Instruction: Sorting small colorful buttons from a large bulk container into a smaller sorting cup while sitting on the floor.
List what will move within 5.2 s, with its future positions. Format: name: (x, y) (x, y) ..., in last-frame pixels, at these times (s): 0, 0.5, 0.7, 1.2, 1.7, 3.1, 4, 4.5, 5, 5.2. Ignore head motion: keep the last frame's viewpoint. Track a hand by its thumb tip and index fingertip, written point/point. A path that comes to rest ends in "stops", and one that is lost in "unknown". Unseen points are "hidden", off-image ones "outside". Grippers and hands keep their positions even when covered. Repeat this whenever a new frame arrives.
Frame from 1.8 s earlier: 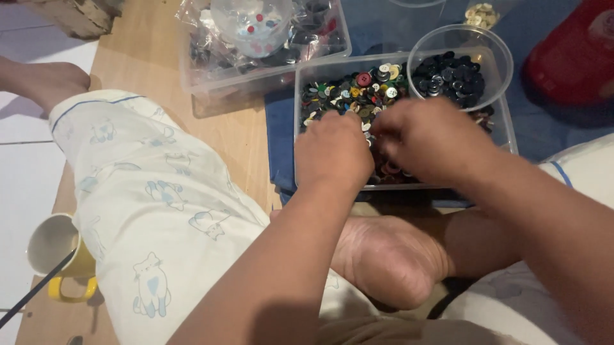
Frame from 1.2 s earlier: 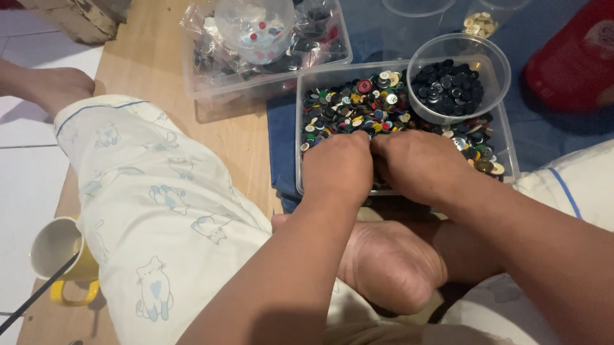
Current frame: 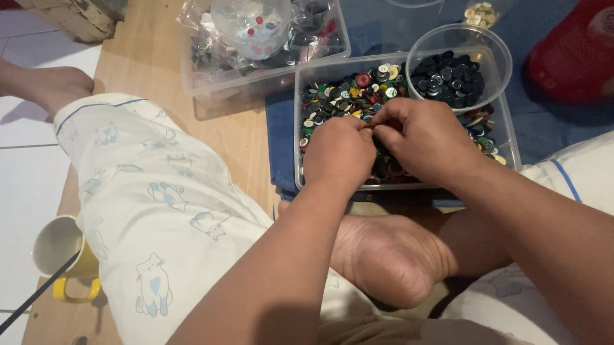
small bunch of dark buttons: hidden hidden hidden (372, 116) (386, 88) (371, 99) (371, 92) (372, 86) (369, 77) (370, 76)
left hand: (363, 135)/(363, 133) (360, 134)/(359, 132) (360, 136)/(359, 130) (367, 125)/(372, 129) (376, 86)/(385, 92) (357, 81)/(364, 70) (360, 83)/(369, 62) (362, 86)/(365, 62) (361, 85)/(347, 55) (360, 102)/(347, 50)
right hand: (384, 134)/(379, 129) (386, 123)/(379, 122) (386, 120)/(379, 120) (384, 123)/(371, 112) (389, 97)/(387, 83) (393, 113)/(386, 103) (390, 104)/(386, 95) (395, 97)/(389, 85) (395, 100)/(393, 84) (401, 99)/(396, 86)

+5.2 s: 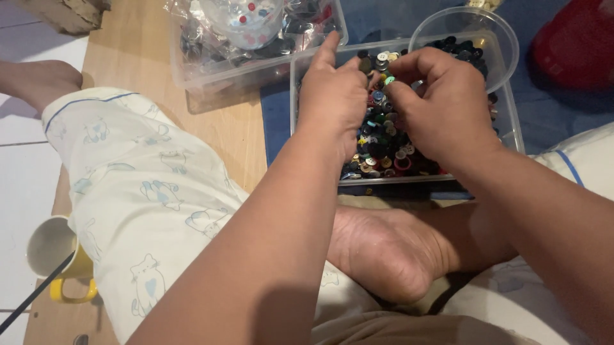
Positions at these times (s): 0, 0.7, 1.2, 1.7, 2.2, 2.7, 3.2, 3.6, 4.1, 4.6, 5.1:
handful of mixed buttons: hidden hidden hidden hidden hidden (366, 131) (373, 103) (368, 96) (365, 88) stops
left hand: (355, 93)/(341, 37) (340, 142)/(343, 133) (334, 141)/(335, 138) (336, 143)/(343, 144) (347, 144)/(349, 142) (364, 133)/(359, 120) (357, 87)/(357, 83) (346, 78)/(363, 70) (345, 63)/(358, 65) (344, 56)/(359, 55) (326, 44)/(364, 48)
right hand: (398, 88)/(393, 75) (402, 137)/(399, 132) (360, 166)/(353, 158) (381, 130)/(383, 129) (378, 144)/(373, 131) (380, 136)/(371, 125) (386, 98)/(375, 87) (393, 83)/(382, 72) (391, 90)/(378, 66) (386, 85)/(379, 69) (386, 83)/(379, 72)

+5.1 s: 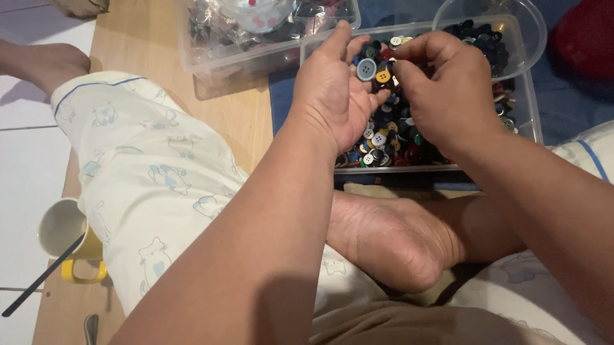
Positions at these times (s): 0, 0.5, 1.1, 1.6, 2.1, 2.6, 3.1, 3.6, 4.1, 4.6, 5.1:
blue button: hidden hidden hidden hidden hidden (383, 101) (402, 64) (388, 93) stops
black button: hidden hidden hidden hidden hidden hidden hidden (384, 67) (407, 58) (507, 18) hidden
left hand: (338, 25)/(378, 31) (358, 38)/(384, 40) (358, 112)/(367, 112) (349, 132)/(349, 143) (362, 134)/(365, 143) (378, 112)/(377, 106) (369, 72)/(368, 56) (377, 81)/(379, 63) (355, 122)/(359, 116) (349, 140)/(356, 130) (355, 135)/(366, 141)
right hand: (400, 68)/(393, 56) (401, 60)/(396, 66) (376, 137)/(376, 126) (386, 126)/(394, 122) (390, 125)/(388, 126) (392, 110)/(382, 96) (404, 71)/(397, 56) (399, 76)/(389, 68) (424, 51)/(416, 53) (521, 17)/(515, 11) (396, 149)/(383, 146)

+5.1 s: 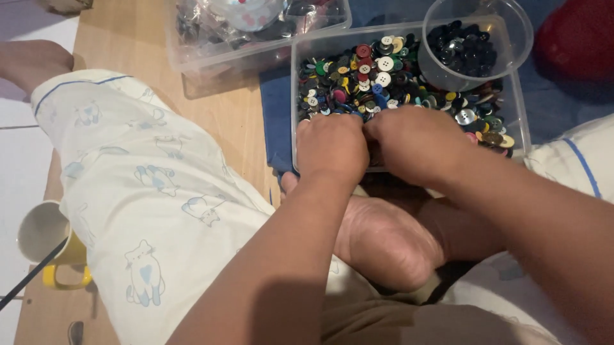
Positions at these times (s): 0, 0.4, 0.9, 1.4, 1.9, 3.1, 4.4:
gray button: hidden hidden hidden (372, 97) (361, 70) (357, 102) hidden
left hand: (346, 133)/(357, 139) (346, 136)/(357, 136) (352, 137)/(354, 142) (368, 97)/(370, 93) (361, 77)/(368, 71) (356, 135)/(354, 133) (353, 139)/(355, 137)
right hand: (386, 148)/(373, 144) (384, 135)/(379, 137) (439, 104)/(438, 110) (389, 103)/(378, 90) (391, 81)/(386, 63) (474, 40)/(463, 24) (380, 127)/(352, 101)

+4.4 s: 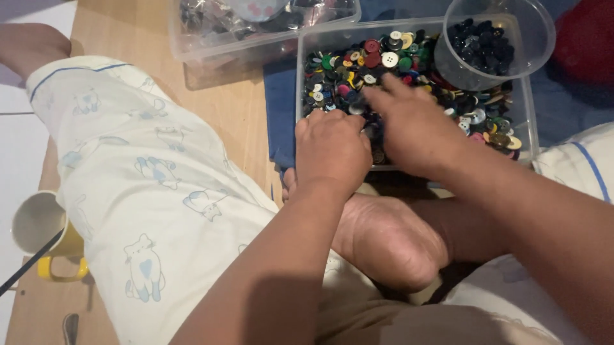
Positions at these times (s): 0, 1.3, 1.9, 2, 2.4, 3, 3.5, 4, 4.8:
black button: hidden hidden hidden hidden hidden (406, 65) (409, 79) (441, 49) hidden
left hand: (357, 135)/(359, 133) (362, 125)/(365, 121) (367, 114)/(365, 104) (372, 108)/(368, 93) (389, 84)/(382, 78) (374, 59)/(385, 62) (360, 70)/(370, 80) (399, 85)/(405, 81) (369, 67)/(364, 56)
right hand: (384, 124)/(356, 96) (426, 115)/(409, 107) (395, 120)/(385, 99) (391, 113)/(382, 95) (394, 86)/(384, 76) (425, 73)/(389, 57) (425, 84)/(402, 59) (465, 52)/(464, 41) (411, 91)/(400, 78)

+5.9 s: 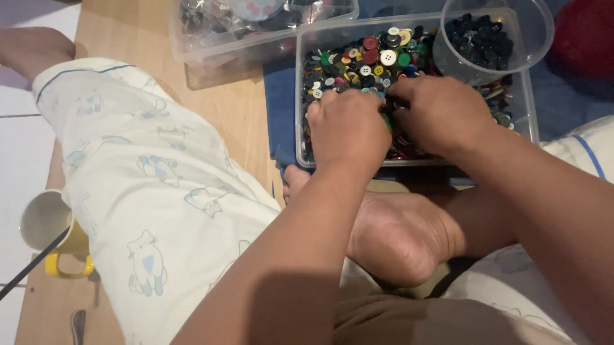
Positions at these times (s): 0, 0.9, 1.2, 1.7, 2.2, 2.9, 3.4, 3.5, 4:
black button: hidden (386, 75) (399, 58) (397, 59) (397, 60) (400, 59) (389, 66) (387, 67) (376, 74)
left hand: (366, 115)/(379, 115) (370, 83)/(373, 76) (368, 69)/(377, 55) (374, 59)/(377, 58) (376, 58)/(378, 56) (379, 65)/(378, 57) (368, 67)/(369, 59) (368, 66)/(366, 60) (371, 84)/(373, 75)
right hand: (404, 116)/(392, 101) (390, 82)/(379, 80) (408, 70)/(396, 58) (407, 58)/(395, 63) (410, 57)/(390, 66) (407, 56)/(391, 58) (395, 74)/(388, 79) (394, 80)/(393, 86) (387, 84)/(380, 81)

